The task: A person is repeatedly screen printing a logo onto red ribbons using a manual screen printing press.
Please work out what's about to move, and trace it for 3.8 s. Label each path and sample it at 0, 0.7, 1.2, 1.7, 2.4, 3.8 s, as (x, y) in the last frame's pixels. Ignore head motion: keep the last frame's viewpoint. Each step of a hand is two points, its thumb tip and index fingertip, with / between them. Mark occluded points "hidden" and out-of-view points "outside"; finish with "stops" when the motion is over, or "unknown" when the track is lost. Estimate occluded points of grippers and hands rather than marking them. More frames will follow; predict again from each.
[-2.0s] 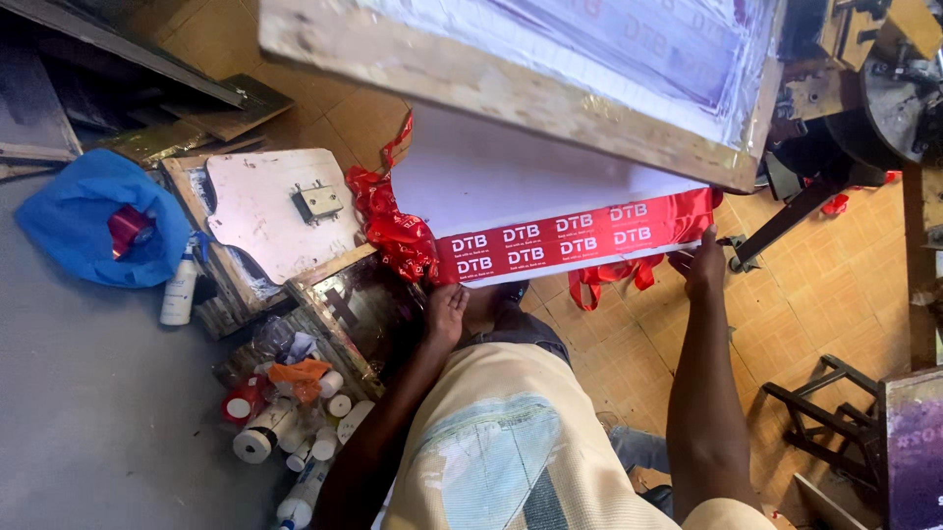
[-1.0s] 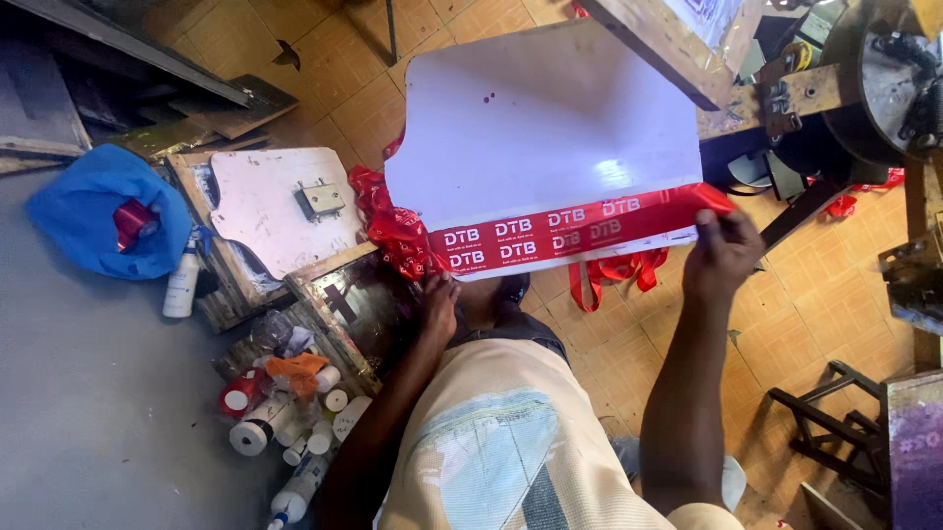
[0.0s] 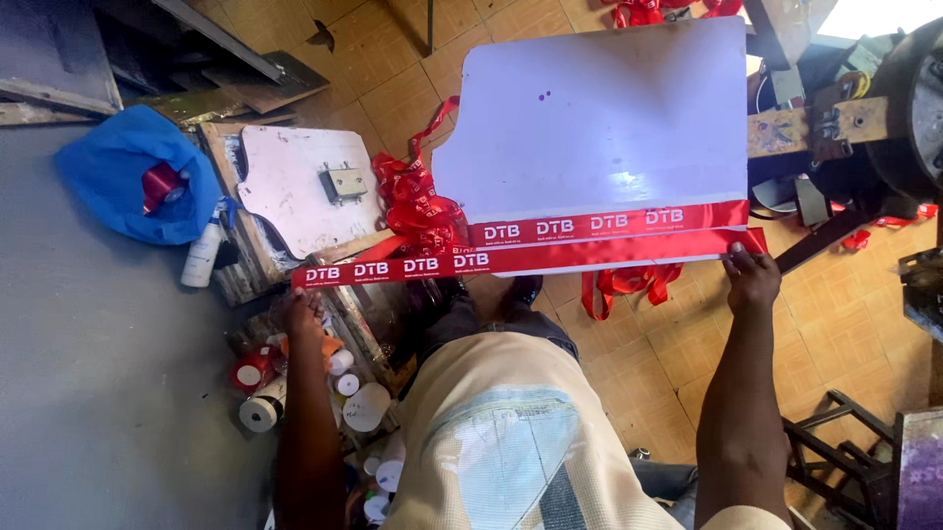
red satin ribbon: (530, 258) (529, 257) (528, 258) (528, 255) (537, 253) (602, 252)
left hand: (304, 287)/(302, 287) (284, 278)/(290, 281) (285, 282)/(290, 278) (292, 284)/(288, 283) (316, 292)/(318, 294) (461, 256)/(458, 259)
right hand: (738, 242)/(744, 256) (751, 254)/(757, 257) (737, 244)/(753, 259) (738, 236)/(749, 253) (731, 238)/(758, 253) (739, 236)/(745, 231)

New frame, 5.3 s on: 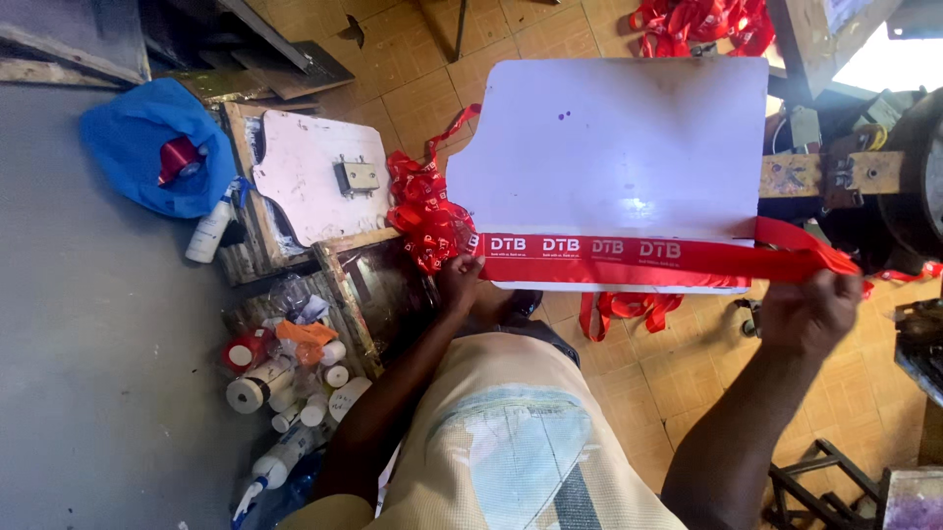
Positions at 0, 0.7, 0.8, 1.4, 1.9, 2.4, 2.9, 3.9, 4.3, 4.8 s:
red satin ribbon: (634, 253) (606, 248) (580, 244) (534, 251) (531, 254) (536, 258) (534, 258) (611, 256) stops
wooden-framed printing screen: (832, 29) (832, 29) (832, 29) (832, 29) (832, 29) (832, 29) (832, 29) (832, 29) (832, 29) outside
left hand: (482, 255)/(478, 262) (381, 250)/(374, 244) (352, 247)/(350, 244) (289, 253)/(287, 254) (290, 256)/(287, 262) (301, 262)/(307, 262) (288, 259)/(286, 257) (526, 299)/(529, 270) (512, 292)/(513, 259) (506, 287)/(503, 276)
right hand: (824, 270)/(822, 252) (828, 256)/(825, 259) (775, 262)/(786, 260) (736, 287)/(731, 263) (746, 266)/(747, 270) (758, 260)/(761, 274) (760, 254)/(762, 273) (554, 295)/(553, 269) (712, 265)/(715, 254) (741, 131)/(799, 122)

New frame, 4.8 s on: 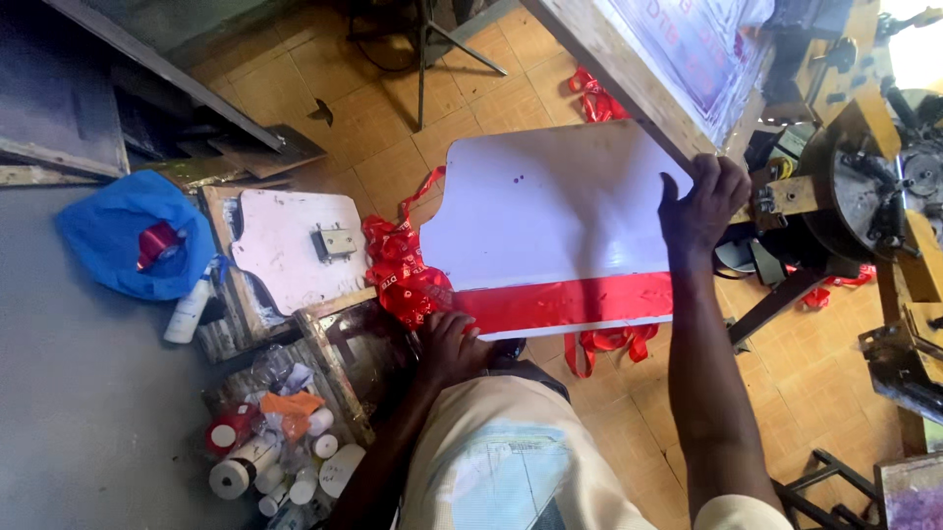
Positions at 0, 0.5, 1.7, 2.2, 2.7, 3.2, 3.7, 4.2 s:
wooden-framed printing screen: (670, 66) (626, 77) (545, 254) (540, 234) stops
small ink squeegee: hidden hidden (691, 205) (666, 257) (633, 283) (472, 289) (661, 288) (505, 305)
left hand: (479, 331)/(475, 322) (459, 324)/(461, 324) (415, 349)/(416, 356) (423, 323)/(425, 327) (423, 319)/(423, 329) (422, 310)/(408, 306) (423, 315)/(418, 311) (422, 319)/(406, 311)
right hand: (661, 171)/(704, 159) (693, 220)/(704, 222) (710, 194)/(739, 197) (660, 270)/(671, 261) (649, 294)/(655, 281) (486, 308)/(494, 290) (661, 300)/(676, 292) (523, 323)/(531, 308)

